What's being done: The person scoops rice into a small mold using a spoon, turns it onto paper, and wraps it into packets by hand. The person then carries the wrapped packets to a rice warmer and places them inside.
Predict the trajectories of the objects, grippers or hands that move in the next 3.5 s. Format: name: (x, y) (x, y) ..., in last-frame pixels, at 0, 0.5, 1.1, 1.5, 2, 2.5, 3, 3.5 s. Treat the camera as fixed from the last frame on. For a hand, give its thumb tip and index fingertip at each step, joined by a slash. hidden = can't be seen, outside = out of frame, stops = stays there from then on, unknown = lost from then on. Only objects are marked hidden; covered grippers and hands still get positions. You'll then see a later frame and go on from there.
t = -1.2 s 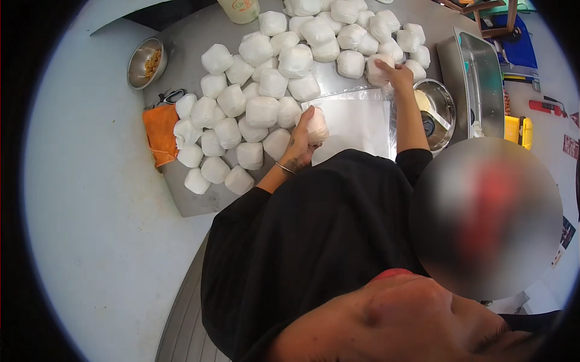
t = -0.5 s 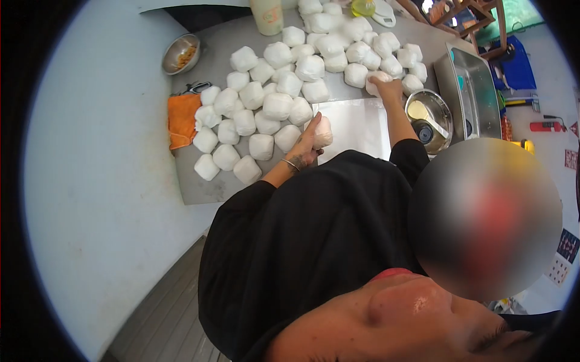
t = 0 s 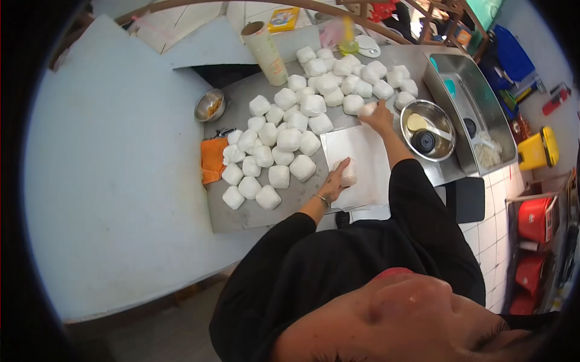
white wrapped rice packet: (347, 173) (352, 177) (479, 271) outside outside outside outside hidden
white wrapped rice packet: (364, 115) (422, 71) (437, 324) outside outside outside hidden hidden
white wrapped rice packet: (370, 110) (434, 69) (438, 331) outside outside outside hidden hidden
left hand: (343, 159)/(348, 161) (359, 168)/(356, 169) (484, 264)/(483, 267) outside outside outside unknown
right hand: (359, 117)/(376, 104) (442, 61)/(432, 60) (442, 332)/(442, 322) outside outside outside unknown

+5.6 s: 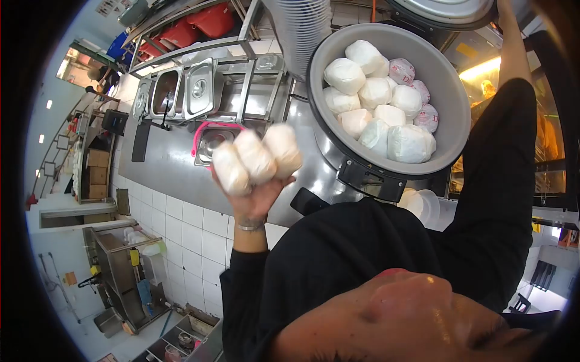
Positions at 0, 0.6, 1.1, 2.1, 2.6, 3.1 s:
white wrapped rice packet: (282, 150) (343, 99) (358, 91) (352, 113) stops
white wrapped rice packet: (256, 157) (318, 85) (275, 85) hidden hidden hidden
white wrapped rice packet: (231, 168) (282, 87) (242, 85) (360, 61) (377, 96) (379, 101)
rice warmer lid: (442, 12) (424, 19) stops
left hand: (212, 156)/(254, 129) (248, 70)/(323, 60) (218, 77)/(281, 65) (332, 45)/(356, 46) (266, 84)/(272, 70) (273, 113)/(276, 98)
right hand: outside (331, 78)/(333, 76) (356, 98)/(362, 80) (354, 64)/(351, 53) (370, 96)/(377, 83) (392, 79)/(402, 63)

